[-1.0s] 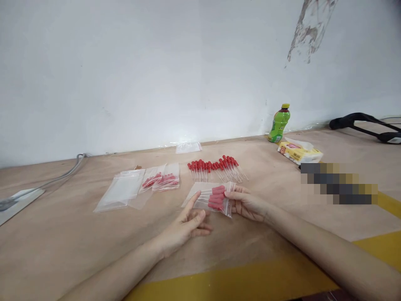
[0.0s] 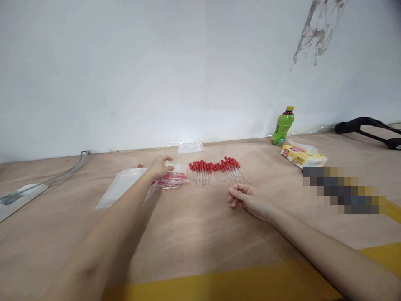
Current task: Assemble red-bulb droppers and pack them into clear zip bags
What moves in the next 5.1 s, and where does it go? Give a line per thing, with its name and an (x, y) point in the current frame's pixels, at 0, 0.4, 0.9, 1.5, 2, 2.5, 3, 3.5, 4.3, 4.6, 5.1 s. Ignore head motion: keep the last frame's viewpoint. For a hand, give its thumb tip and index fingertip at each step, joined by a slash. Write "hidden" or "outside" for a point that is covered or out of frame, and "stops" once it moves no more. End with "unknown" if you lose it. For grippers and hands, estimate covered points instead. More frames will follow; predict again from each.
clear zip bag: (119, 186) (126, 184) (126, 185) (144, 179) (203, 214) (208, 211) stops
red-bulb dropper: hidden hidden hidden hidden hidden (220, 169) (236, 188) (225, 204) (215, 214) (213, 218) (218, 217)
left hand: (173, 166)/(171, 162) (132, 186)/(126, 186) (129, 185)/(125, 188) (132, 174)/(130, 172) (193, 221)/(202, 208) (202, 229)/(211, 213) (206, 228)/(215, 212) (205, 228)/(213, 206) (201, 228)/(211, 214) (201, 225)/(213, 214) (199, 222)/(208, 213)
right hand: (231, 189)/(233, 196) (229, 192)/(232, 198) (229, 194)/(231, 199) (229, 193)/(230, 195) (215, 171)/(215, 166) (221, 168)/(223, 156) (234, 182)/(242, 173) (237, 205)/(239, 199) (229, 212)/(230, 214) (233, 210)/(227, 214) (225, 162)/(226, 162)

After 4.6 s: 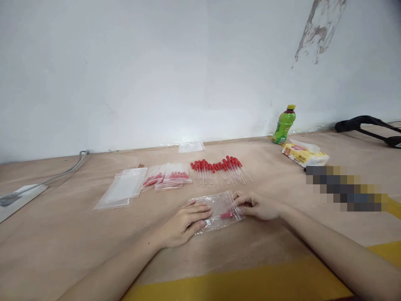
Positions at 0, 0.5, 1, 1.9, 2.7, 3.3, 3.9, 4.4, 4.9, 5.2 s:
red-bulb dropper: hidden (233, 165) (231, 164) (238, 196) (225, 209) (219, 214) stops
red-bulb dropper: hidden hidden hidden hidden hidden hidden (231, 163) (247, 167) (253, 188) (237, 195)
right hand: (237, 209)/(230, 213) (227, 162)/(228, 161) (225, 153)/(226, 154) (249, 182)/(250, 184) (238, 208)/(235, 205) (236, 200)/(232, 197) (225, 158)/(226, 157) (246, 149)/(243, 152) (260, 170)/(263, 172) (248, 184)/(250, 185)

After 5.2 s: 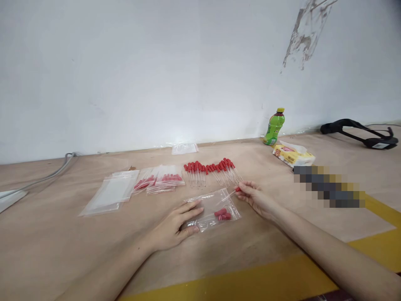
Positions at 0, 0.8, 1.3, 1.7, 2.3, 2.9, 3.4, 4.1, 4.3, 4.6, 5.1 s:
red-bulb dropper: (229, 196) (213, 209) (211, 213) stops
red-bulb dropper: hidden hidden hidden (230, 167) (226, 166) (243, 183) (232, 192) (216, 205) (213, 206) (210, 209) (210, 209)
right hand: (240, 186)/(242, 186) (225, 203)/(225, 202) (229, 194)/(229, 196) (226, 163)/(228, 164) (226, 159)/(228, 164) (243, 178)/(248, 172) (239, 185)/(240, 182) (228, 200)/(231, 194) (228, 200)/(231, 193) (232, 186)/(231, 185) (224, 171)/(224, 169)

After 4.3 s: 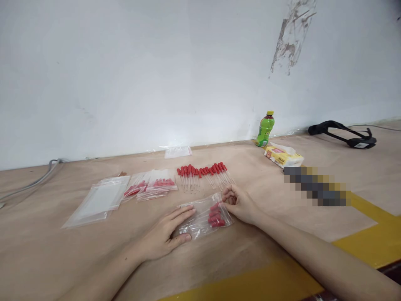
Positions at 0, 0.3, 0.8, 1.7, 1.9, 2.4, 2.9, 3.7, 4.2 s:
clear zip bag: (204, 217) (205, 216) (204, 217) (204, 218) (204, 218) (205, 218) (204, 218) (202, 214) (192, 224)
red-bulb dropper: hidden hidden (220, 173) (222, 193) (217, 199) (216, 205) (205, 208) hidden hidden
right hand: (221, 204)/(224, 196) (225, 189)/(224, 188) (217, 174)/(218, 172) (228, 184)/(229, 182) (227, 196)/(226, 193) (227, 204)/(221, 201) (216, 203)/(219, 202) (214, 208)/(217, 209) (213, 204)/(211, 202)

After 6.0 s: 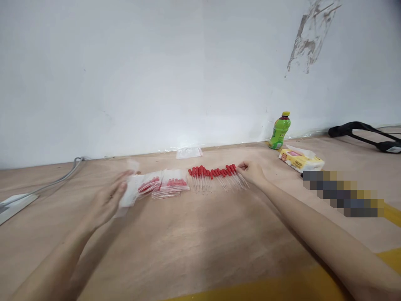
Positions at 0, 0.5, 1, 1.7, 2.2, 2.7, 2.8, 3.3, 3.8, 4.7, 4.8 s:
clear zip bag: (124, 180) (205, 224) (211, 220) (214, 219) stops
red-bulb dropper: hidden (232, 173) (238, 188) (228, 214) (227, 216) (223, 218) (219, 219) (216, 225) stops
left hand: (145, 191)/(156, 187) (201, 248)/(211, 224) (208, 243)/(216, 220) (212, 240)/(220, 215) (207, 231)/(215, 214) (208, 236)/(214, 219) (208, 236)/(214, 218) (208, 235)/(212, 218) (206, 232)/(200, 229) (206, 234)/(212, 219) (206, 233)/(212, 219)
right hand: (237, 169)/(237, 170) (230, 172)/(231, 175) (235, 183)/(241, 174) (239, 217)/(240, 209) (236, 217)/(234, 212) (234, 221)/(235, 216) (230, 220)/(231, 217) (228, 215)/(230, 216) (229, 186)/(231, 188) unknown

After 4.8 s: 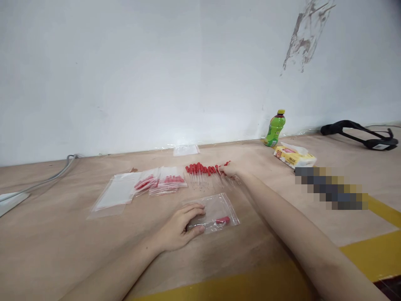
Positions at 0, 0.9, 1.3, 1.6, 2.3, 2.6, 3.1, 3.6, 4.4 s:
red-bulb dropper: (220, 175) (220, 171) (244, 185) (229, 200) (212, 218) stops
red-bulb dropper: hidden hidden (223, 181) (223, 181) (223, 181) (223, 179) (234, 179) (228, 199) (211, 214)
left hand: (203, 228)/(209, 215) (202, 227)/(209, 214) (202, 232)/(210, 214) (203, 233)/(209, 209) (203, 232)/(208, 211) (203, 233)/(202, 224) (203, 233)/(208, 210) (203, 233)/(208, 208) (204, 234)/(210, 213)
right hand: (217, 169)/(220, 175) (217, 168)/(220, 174) (239, 184)/(248, 170) (239, 190)/(238, 189) (231, 212)/(231, 216) (225, 179)/(225, 176) (231, 176)/(235, 162) (236, 192)/(238, 190) (228, 189)/(229, 191)

